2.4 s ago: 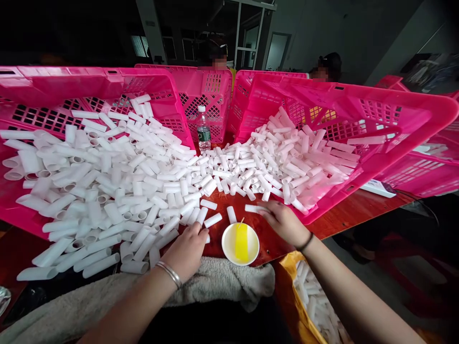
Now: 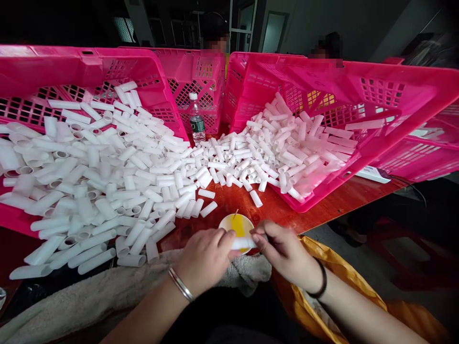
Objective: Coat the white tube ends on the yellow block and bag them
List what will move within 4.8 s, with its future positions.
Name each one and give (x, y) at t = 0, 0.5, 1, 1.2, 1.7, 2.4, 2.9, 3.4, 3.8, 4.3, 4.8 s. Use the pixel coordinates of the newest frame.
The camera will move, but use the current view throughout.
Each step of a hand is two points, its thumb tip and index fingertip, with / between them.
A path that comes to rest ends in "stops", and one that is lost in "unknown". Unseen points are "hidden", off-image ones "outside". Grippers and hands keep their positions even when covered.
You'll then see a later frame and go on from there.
wide white tube: hidden (210, 205) (210, 221) (206, 233) (223, 235) (223, 235) (222, 234) (227, 237) (265, 296) hidden hidden
narrow white tube: hidden hidden hidden (264, 192) (245, 236) (246, 237) (248, 237) (252, 236) hidden hidden hidden
wide white tube: hidden hidden hidden hidden hidden hidden hidden hidden hidden (201, 196) (206, 233)
narrow white tube: hidden hidden hidden hidden (282, 216) (282, 216) (282, 216) (282, 216) (282, 216) (283, 212) (242, 236)
left hand: (237, 250)/(236, 243) (220, 221)/(222, 207) (206, 224)/(216, 214) (191, 242)/(204, 236) (237, 260)/(229, 227) (239, 261)/(230, 224) (237, 261)/(230, 223) (229, 241)/(232, 230) (283, 308)/(282, 321) (206, 206)/(206, 200) (199, 238)/(210, 232)

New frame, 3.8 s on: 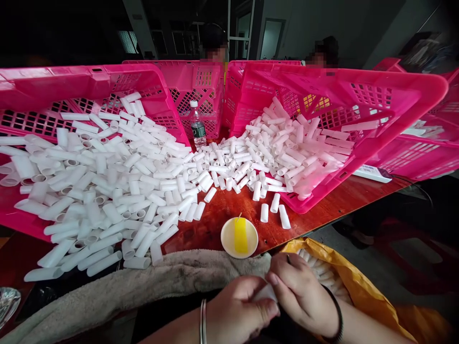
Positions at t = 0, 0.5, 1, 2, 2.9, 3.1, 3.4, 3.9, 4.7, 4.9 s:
wide white tube: hidden (203, 199) (207, 235) (223, 233) (226, 236) (235, 246) (256, 279) hidden hidden hidden
narrow white tube: (284, 217) (283, 213) (241, 238) (249, 244) (251, 239) (252, 245) (277, 251) (314, 260) hidden hidden
narrow white tube: hidden hidden hidden (256, 214) (256, 214) (256, 214) (256, 214) (256, 214) (245, 227) (248, 229)
left hand: (282, 307)/(282, 320) (207, 209)/(207, 203) (201, 240)/(212, 235) (237, 262)/(231, 230) (226, 240)/(230, 232) (229, 248)/(233, 237) (260, 278)/(261, 302) (182, 225)/(179, 214) (207, 250)/(216, 236) (210, 245)/(216, 240)
right hand: (271, 278)/(272, 293) (285, 218)/(289, 220) (256, 242)/(242, 233) (257, 253)/(250, 236) (264, 241)/(260, 236) (258, 243)/(258, 243) (258, 258)/(267, 275) (317, 250)/(316, 252) (255, 228)/(246, 223) (255, 232)/(248, 230)

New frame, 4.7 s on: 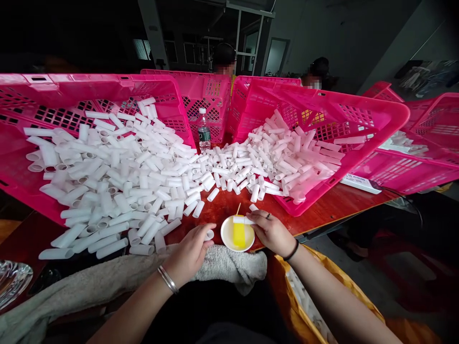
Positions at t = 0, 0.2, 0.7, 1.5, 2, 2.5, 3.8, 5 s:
wide white tube: (208, 235) (211, 232) (223, 230) (223, 227) (232, 241) (286, 272) hidden hidden
narrow white tube: (244, 221) (246, 224) (246, 229) (243, 237) (245, 239) (299, 274) hidden hidden
narrow white tube: hidden hidden (264, 204) (264, 204) (264, 204) (264, 204) (245, 225) (241, 227)
left hand: (208, 239)/(217, 228) (211, 235)/(217, 232) (236, 256)/(231, 219) (236, 257)/(230, 226) (229, 243)/(231, 235) (215, 222)/(214, 214) (237, 262)/(230, 220) (232, 248)/(226, 216)
right hand: (253, 224)/(244, 219) (252, 228)/(246, 225) (251, 235)/(246, 222) (256, 246)/(248, 245) (252, 236)/(251, 241) (295, 261)/(294, 260) (252, 229)/(246, 222) (250, 234)/(243, 230)

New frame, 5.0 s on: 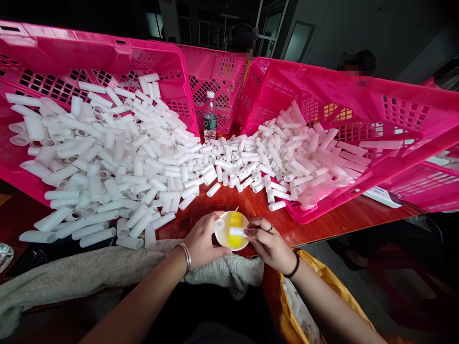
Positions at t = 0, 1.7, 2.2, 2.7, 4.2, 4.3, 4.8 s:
wide white tube: hidden hidden hidden (222, 192) (219, 227) stops
narrow white tube: hidden hidden hidden (268, 206) (244, 234) (243, 235) (240, 236)
left hand: (227, 252)/(224, 217) (215, 242)/(218, 224) (202, 200)/(212, 192) (222, 198)/(225, 193) (228, 253)/(225, 218) stops

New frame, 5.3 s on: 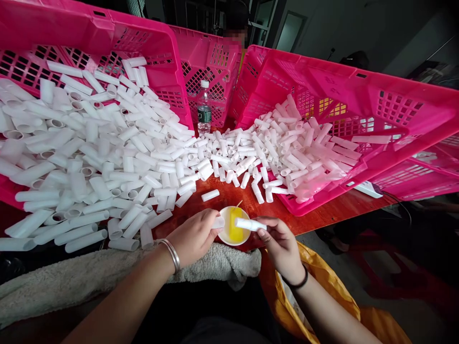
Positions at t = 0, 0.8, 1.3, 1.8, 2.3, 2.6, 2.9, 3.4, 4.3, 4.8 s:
wide white tube: (217, 223) (261, 273) hidden hidden hidden hidden hidden hidden hidden hidden
wide white tube: (210, 195) (210, 195) (215, 193) (210, 217) (220, 221) (219, 219) (219, 222) (218, 225) (216, 218) (263, 292)
narrow white tube: hidden hidden hidden (248, 197) (248, 223) (240, 215) (242, 221) (243, 233) (251, 229) hidden
right hand: (259, 232)/(256, 226) (272, 251)/(276, 274) (258, 187)/(261, 190) (250, 201)/(254, 202) (259, 220)/(248, 215) (251, 219)/(240, 213) (252, 223)/(245, 215) (252, 237)/(248, 233) (261, 237)/(260, 230) (264, 262)/(264, 279)

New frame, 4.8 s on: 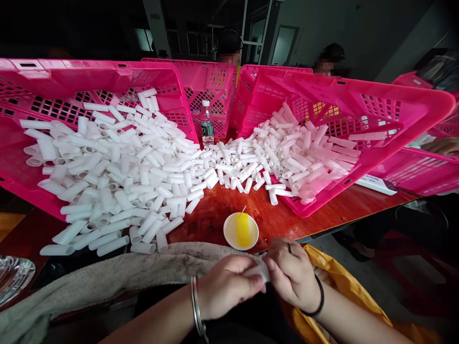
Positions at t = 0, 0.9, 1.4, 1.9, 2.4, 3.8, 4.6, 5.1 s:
wide white tube: hidden (187, 225) (227, 223) (227, 226) (226, 225) (283, 290) hidden hidden
narrow white tube: hidden (279, 194) (247, 220) (251, 227) (248, 233) (300, 285) hidden hidden
wide white tube: hidden hidden hidden hidden hidden hidden (214, 225) (229, 228)
left hand: (263, 279)/(259, 287) (189, 228)/(193, 221) (238, 253)/(234, 217) (239, 255)/(234, 221) (239, 254)/(234, 220) (244, 258)/(241, 236) (214, 231)/(219, 224) (242, 257)/(233, 219)
right hand: (264, 256)/(266, 272) (276, 201)/(277, 199) (257, 227)/(247, 222) (258, 232)/(251, 221) (257, 240)/(252, 235) (287, 279)/(294, 284) (259, 226)/(249, 217) (258, 233)/(249, 230)

